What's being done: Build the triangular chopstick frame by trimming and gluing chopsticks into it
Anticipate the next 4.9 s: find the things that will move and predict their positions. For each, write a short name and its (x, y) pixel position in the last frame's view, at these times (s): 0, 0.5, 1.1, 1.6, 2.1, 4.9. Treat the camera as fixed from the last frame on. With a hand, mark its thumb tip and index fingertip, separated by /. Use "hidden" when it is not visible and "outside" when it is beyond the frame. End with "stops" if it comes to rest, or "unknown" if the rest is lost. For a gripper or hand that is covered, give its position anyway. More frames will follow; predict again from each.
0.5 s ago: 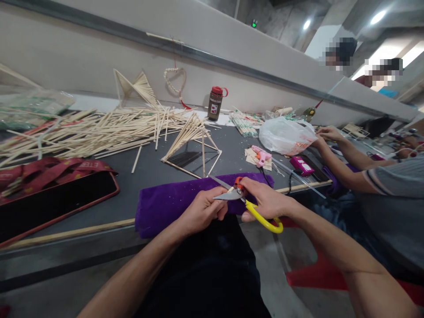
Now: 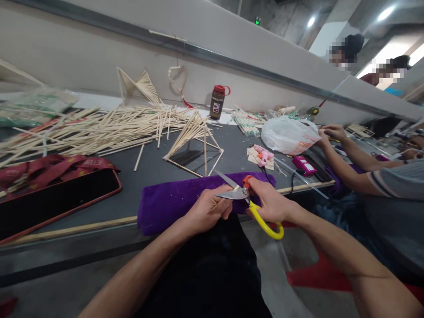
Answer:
red and yellow handled scissors: (248, 199) (255, 179) (249, 151) (234, 149) (231, 142) (225, 130)
single wooden chopstick: (229, 194) (223, 182) (225, 183) (220, 182) (221, 185) hidden
left hand: (235, 197)/(233, 210) (227, 183)/(230, 187) (227, 185)/(230, 188) (224, 186)/(227, 188) (224, 188)/(227, 191) unknown
right hand: (248, 211)/(249, 195) (251, 187)/(259, 184) (245, 153)/(251, 155) (233, 150)/(239, 151) (233, 145)/(237, 137) (224, 151)/(226, 155)

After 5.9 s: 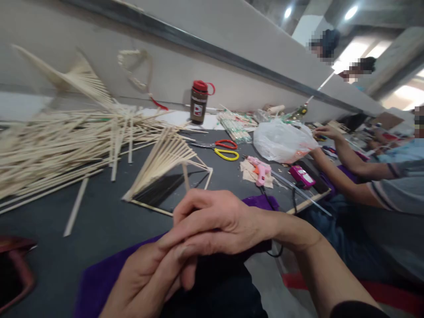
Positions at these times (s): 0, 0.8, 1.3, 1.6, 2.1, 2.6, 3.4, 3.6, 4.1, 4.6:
single wooden chopstick: (181, 253) (194, 180) (176, 158) (180, 163) (179, 167) (179, 166) (178, 165) (179, 164) (178, 164) (177, 167)
left hand: (190, 251)/(183, 286) (165, 215)/(172, 237) (144, 190)/(140, 171) (156, 189)/(154, 173) (154, 185)/(155, 176) (154, 182)/(155, 177) (155, 183)/(154, 177) (154, 182)/(154, 177) (153, 182)/(154, 178) (153, 184)/(155, 181)
right hand: (184, 268)/(165, 262) (218, 141)/(213, 140) (207, 134)/(212, 140) (203, 145)/(209, 150) (198, 151)/(204, 156) (198, 150)/(202, 158) (201, 160)/(192, 157) stops

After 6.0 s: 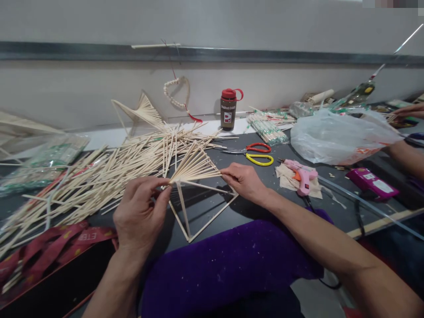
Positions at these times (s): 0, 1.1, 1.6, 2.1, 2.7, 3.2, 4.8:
single wooden chopstick: (196, 178) (195, 179) (206, 162) (199, 171) (200, 176) (200, 189) hidden
pink hot glue gun: (302, 174) (302, 174) (302, 174) (302, 174) (302, 174) (302, 174) (300, 165)
left hand: (169, 188)/(168, 183) (169, 185)/(167, 181) (162, 195)/(160, 190) (176, 196)/(178, 195) (191, 195)/(195, 190) (209, 193)/(209, 190) unknown
right hand: (223, 176)/(219, 178) (226, 181)/(225, 186) (232, 176)/(229, 181) (229, 181)/(225, 186) (228, 174)/(226, 178) (228, 177)/(225, 180) (295, 172)/(292, 179)

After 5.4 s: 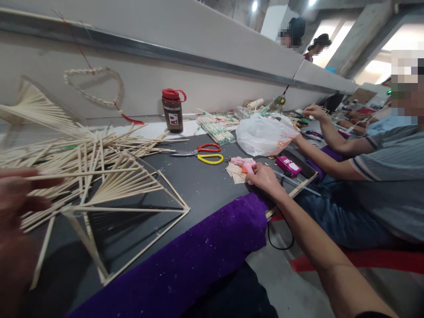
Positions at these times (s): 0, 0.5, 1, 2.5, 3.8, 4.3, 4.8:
red and yellow handled scissors: (202, 154) (202, 154) (202, 154) (229, 152) (234, 156) stops
single wooden chopstick: hidden (233, 227) (233, 196) (233, 197) (234, 197) (229, 181) (204, 172)
pink hot glue gun: (244, 165) (239, 168) (238, 170) (241, 172) (258, 150) (253, 143) (232, 146)
right hand: (250, 175)/(251, 172) (243, 178)/(248, 175) (238, 158)/(239, 161) (240, 158)/(239, 161) (261, 159)/(263, 159) (258, 159)/(256, 161) (239, 164)/(238, 162)

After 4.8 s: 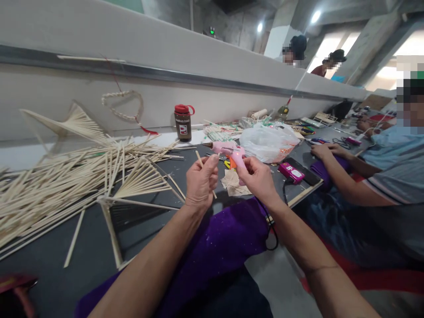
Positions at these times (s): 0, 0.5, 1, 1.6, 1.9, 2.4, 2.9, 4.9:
single wooden chopstick: (206, 174) (206, 178) (204, 181) (210, 182) (213, 180) (201, 172) (117, 192) (117, 206)
pink hot glue gun: (230, 152) (229, 146) (237, 137) (249, 125) (244, 138) (240, 138) (224, 165) hidden
left hand: (221, 156)/(216, 163) (220, 166)/(216, 169) (217, 173)/(215, 170) (219, 173)/(220, 180) (222, 172)/(225, 175) (204, 169)/(209, 163) (132, 191)/(124, 178) (136, 202)/(134, 191)
right hand: (238, 168)/(237, 168) (236, 163)/(236, 161) (231, 159)/(231, 154) (241, 146)/(247, 141) (241, 156)/(244, 153) (232, 157)/(228, 152) (225, 178)/(217, 184) unknown

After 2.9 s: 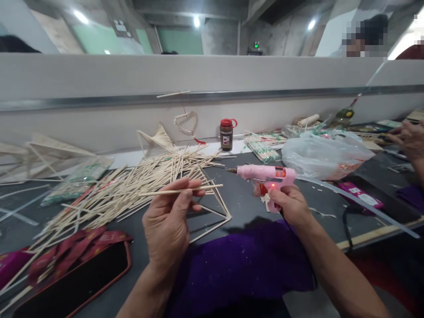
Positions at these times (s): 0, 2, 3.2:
single wooden chopstick: (184, 190) (183, 200) (176, 198)
pink hot glue gun: (266, 178) hidden (253, 189)
left hand: (193, 191)/(189, 180) (193, 199)/(193, 191) (185, 197)/(184, 190)

